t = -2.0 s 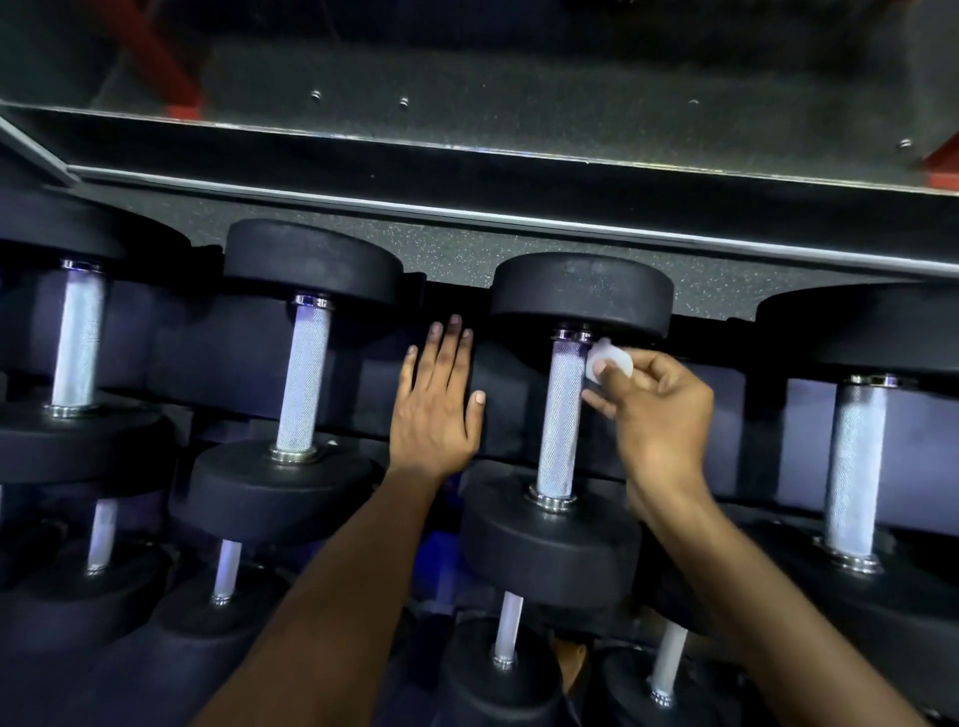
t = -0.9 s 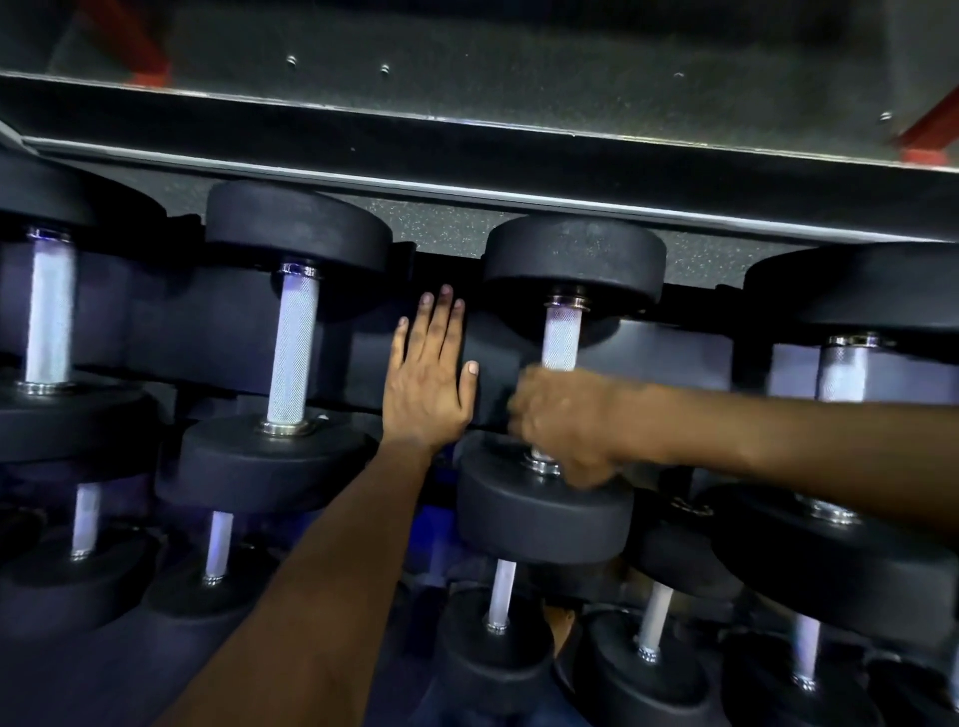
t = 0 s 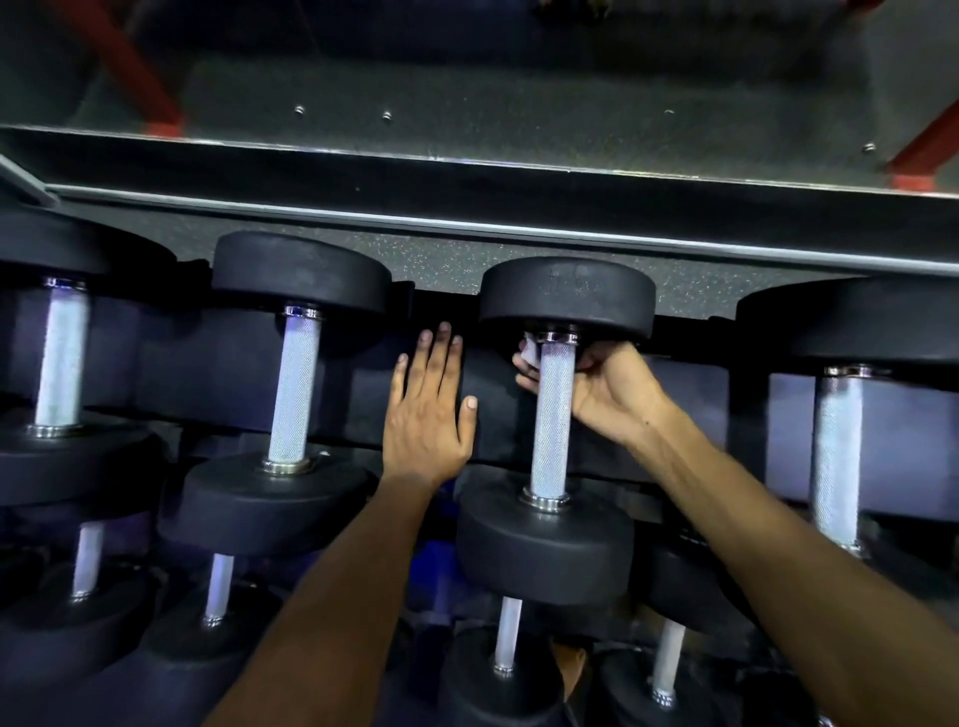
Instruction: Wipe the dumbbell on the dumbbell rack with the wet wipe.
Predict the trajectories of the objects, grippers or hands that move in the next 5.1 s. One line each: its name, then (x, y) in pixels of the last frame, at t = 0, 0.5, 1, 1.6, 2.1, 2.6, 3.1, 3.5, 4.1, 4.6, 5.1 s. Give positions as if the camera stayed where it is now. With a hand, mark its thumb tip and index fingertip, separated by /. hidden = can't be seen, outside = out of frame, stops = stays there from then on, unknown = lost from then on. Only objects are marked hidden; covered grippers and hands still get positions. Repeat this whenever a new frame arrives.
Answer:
white wet wipe: (530, 352) hidden hidden (593, 351) (581, 414) (383, 419) (341, 421) (320, 445) (319, 444) (227, 460) (249, 468)
left hand: (466, 392)/(446, 338) (466, 396)/(447, 337) (467, 394)/(447, 338) (468, 393)/(449, 338) (454, 406)/(451, 388) (186, 389)/(183, 362) (254, 344)/(243, 297) (264, 355)/(255, 307) stops
right hand: (575, 363)/(538, 350) (501, 347)/(538, 344) (507, 358)/(532, 352) (557, 354)/(589, 358) (580, 427)/(576, 397) (385, 437)/(374, 407) (326, 437)/(318, 424) (316, 463)/(305, 457) (314, 446)/(314, 457) (244, 460)/(226, 456) (286, 473)/(240, 463)

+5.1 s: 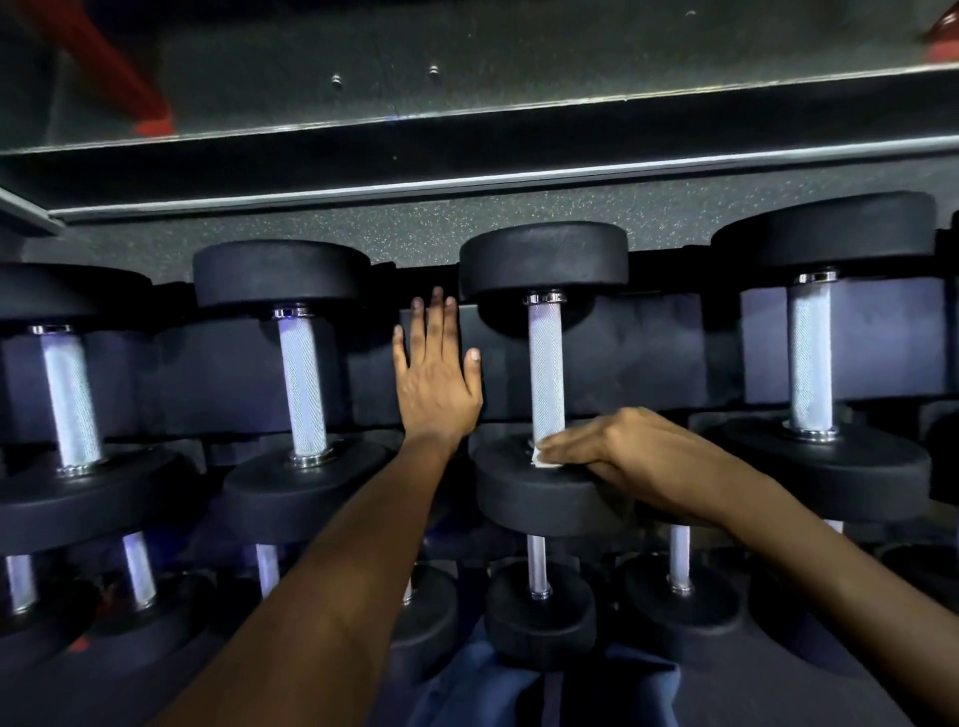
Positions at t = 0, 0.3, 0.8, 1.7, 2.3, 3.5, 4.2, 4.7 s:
white wet wipe: (542, 457) (609, 408) (524, 426) (580, 425) hidden hidden (525, 409) (602, 369)
right hand: (583, 455)/(532, 454) (629, 410)/(594, 399) (550, 461)/(524, 439) (581, 434)/(552, 429) (512, 430)/(504, 417) (536, 381)/(539, 391) (557, 414)/(525, 412) (609, 371)/(584, 353)

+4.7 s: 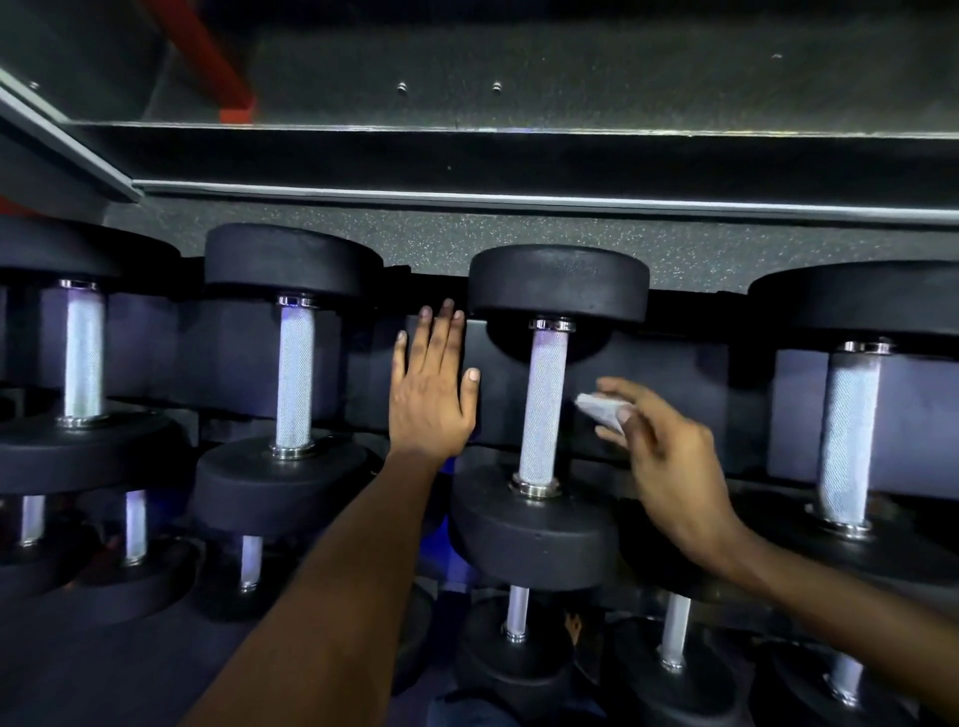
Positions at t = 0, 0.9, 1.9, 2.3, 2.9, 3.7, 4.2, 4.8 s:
white wet wipe: (602, 409) (580, 352) (594, 346) (553, 355) (576, 441) (572, 376) (570, 334) (565, 351)
right hand: (610, 412)/(586, 389) (579, 382)/(561, 365) (599, 374)/(587, 360) (543, 367)/(542, 365) (568, 461)/(562, 449) (499, 346)/(530, 325) (556, 339)/(537, 332) (563, 364)/(532, 340)

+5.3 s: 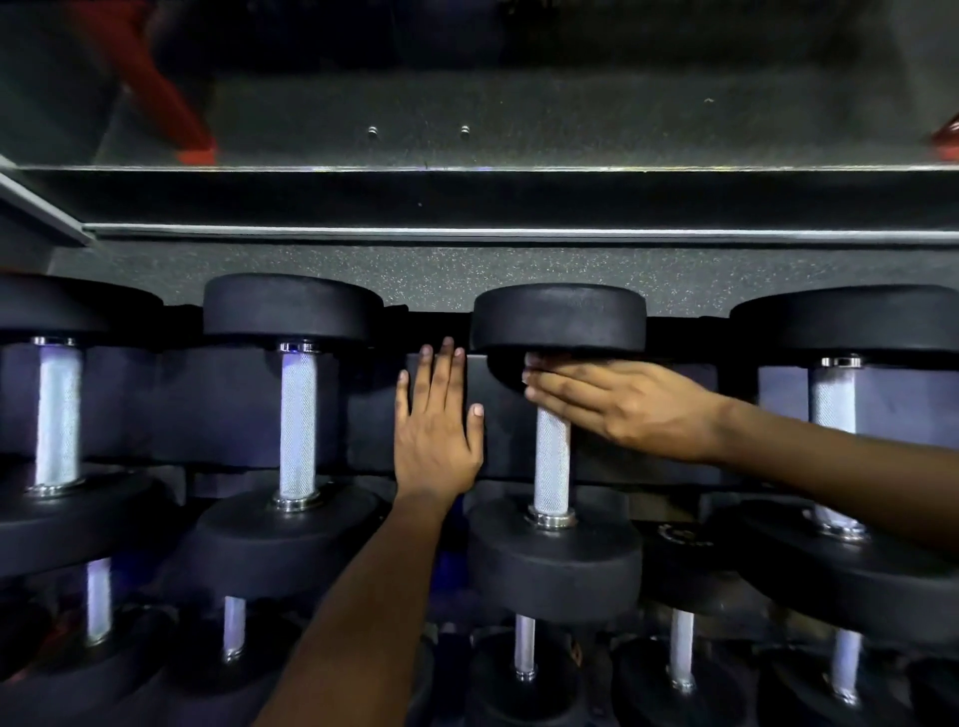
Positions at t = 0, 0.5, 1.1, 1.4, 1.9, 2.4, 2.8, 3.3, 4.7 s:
white wet wipe: (532, 360) (524, 362) (583, 377) (587, 374) (539, 371) (593, 378) (638, 384) hidden (572, 482)
right hand: (577, 395)/(541, 383) (558, 386)/(541, 383) (564, 380)/(562, 386) (569, 370)/(578, 388) (485, 428)/(462, 397) (515, 409)/(505, 405) (634, 382)/(620, 374) (507, 366)/(521, 361) (548, 510)/(548, 493)

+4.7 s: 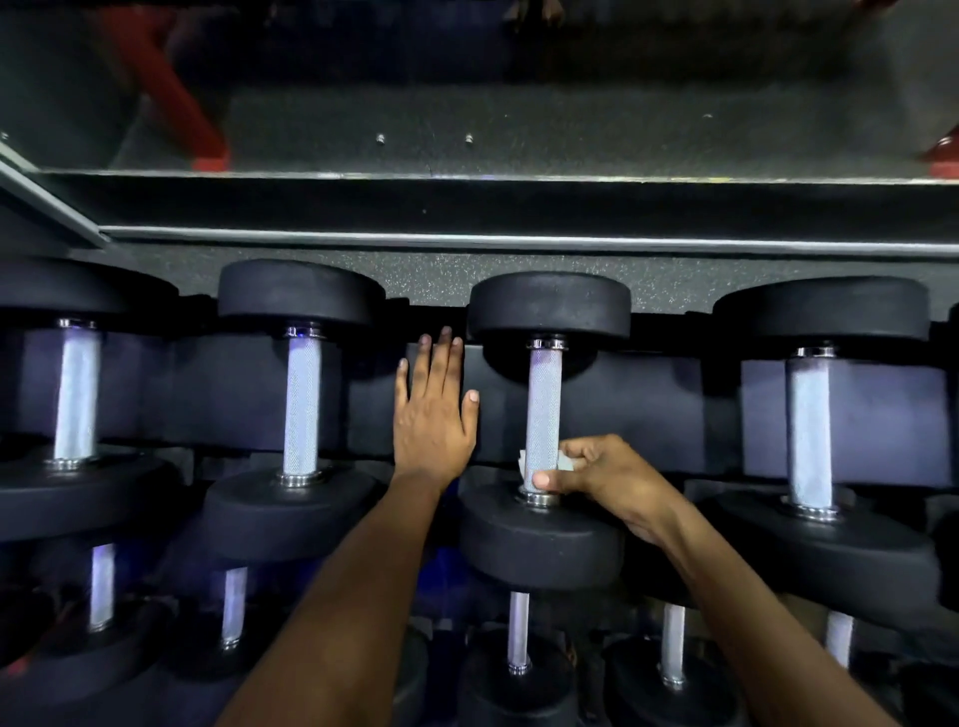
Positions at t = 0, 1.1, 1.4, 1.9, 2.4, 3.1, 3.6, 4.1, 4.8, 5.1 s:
white wet wipe: (560, 463) (384, 547) (296, 469) (335, 436) (334, 466) (321, 449) (326, 461) (332, 476) (344, 457) (332, 377)
left hand: (469, 391)/(449, 342) (179, 596)/(215, 562) (76, 517)/(109, 484) (199, 384)/(170, 338) (259, 375)/(242, 331) stops
right hand: (537, 488)/(537, 474) (407, 574)/(383, 523) (298, 499)/(285, 461) (338, 446)/(327, 431) (338, 481)/(301, 464) (313, 458)/(333, 445) (254, 454)/(264, 454) (353, 474)/(327, 465) (327, 469)/(321, 449) (335, 404)/(309, 387)

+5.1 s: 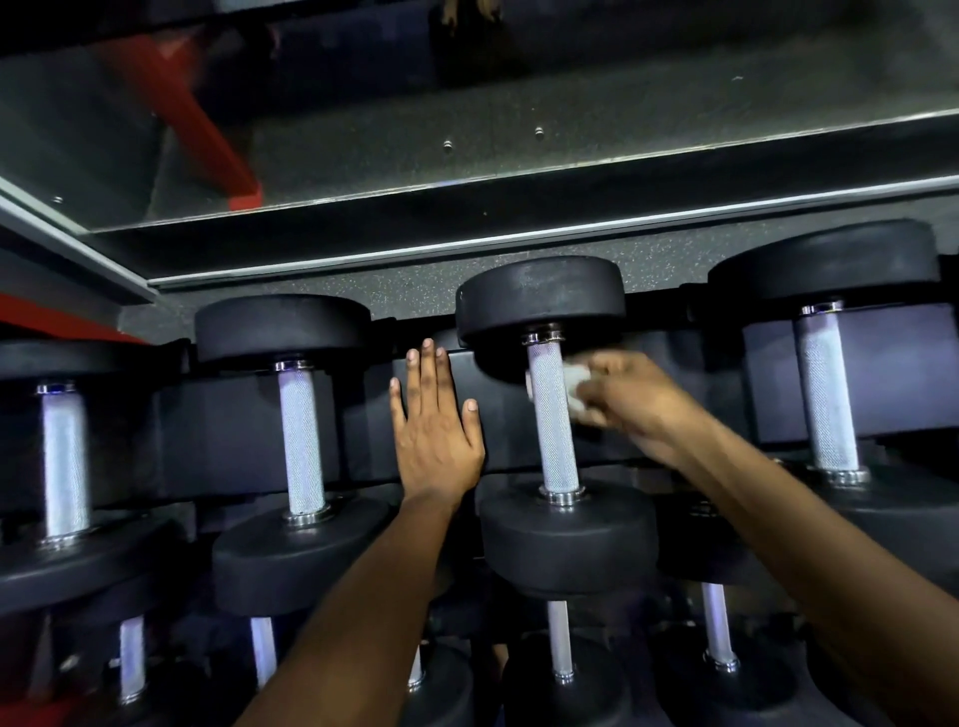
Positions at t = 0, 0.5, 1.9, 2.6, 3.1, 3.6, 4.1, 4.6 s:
white wet wipe: (574, 382) (592, 464) (544, 390) (542, 461) (556, 425) (571, 387) (584, 354) (572, 384)
right hand: (579, 411)/(554, 396) (593, 455)/(570, 448) (595, 412)/(545, 388) (565, 462)/(540, 456) (545, 413)/(553, 427) (533, 483)/(526, 493) (582, 350)/(582, 357) (565, 404)/(542, 393)

